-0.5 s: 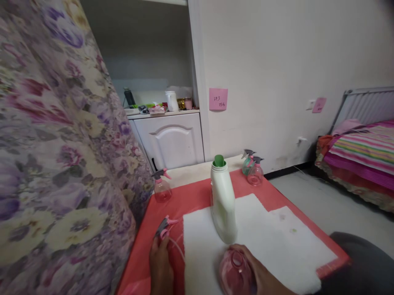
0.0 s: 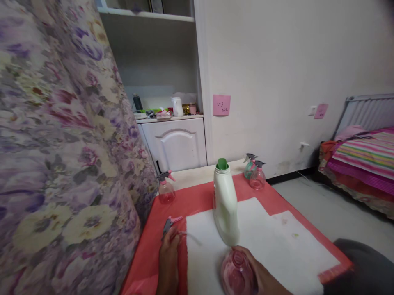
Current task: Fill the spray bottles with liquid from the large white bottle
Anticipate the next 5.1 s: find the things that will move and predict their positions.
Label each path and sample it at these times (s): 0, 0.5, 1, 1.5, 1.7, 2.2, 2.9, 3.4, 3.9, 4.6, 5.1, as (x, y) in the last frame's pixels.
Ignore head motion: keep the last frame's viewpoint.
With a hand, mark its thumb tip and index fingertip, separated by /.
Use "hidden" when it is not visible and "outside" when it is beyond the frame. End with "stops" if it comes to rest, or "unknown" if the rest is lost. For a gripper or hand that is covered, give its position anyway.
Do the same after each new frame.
clear pink spray bottle body: (238, 273) (244, 257) (262, 189) (247, 162) (243, 160) (241, 158) (239, 157) (240, 156) (241, 154) stops
right hand: outside/(233, 249) (245, 276)/(237, 242) (260, 202)/(257, 176) (250, 173)/(247, 152) (249, 170)/(243, 150) (250, 167)/(239, 148) (248, 166)/(238, 146) (249, 164)/(238, 145) (252, 161)/(239, 143) stops

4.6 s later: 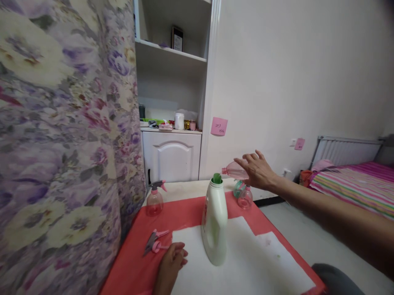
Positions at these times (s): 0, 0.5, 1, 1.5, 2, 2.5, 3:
right hand: (242, 178)/(235, 160) (243, 178)/(235, 159) (243, 177)/(235, 160) (245, 175)/(234, 159) (244, 174)/(233, 159) (242, 174)/(230, 158) (241, 167)/(227, 159)

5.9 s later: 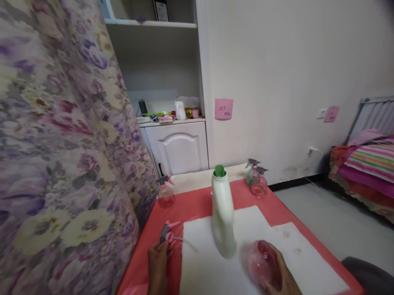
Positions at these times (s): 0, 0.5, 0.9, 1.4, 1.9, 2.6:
clear pink spray bottle body: (261, 264) (262, 266) (264, 267) (265, 269) (271, 274) (278, 281)
grey and pink spray trigger head: (167, 234) (169, 228) (180, 231) (213, 241) (270, 245) (286, 258)
left hand: (170, 240)/(170, 238) (173, 226)/(171, 240) unknown

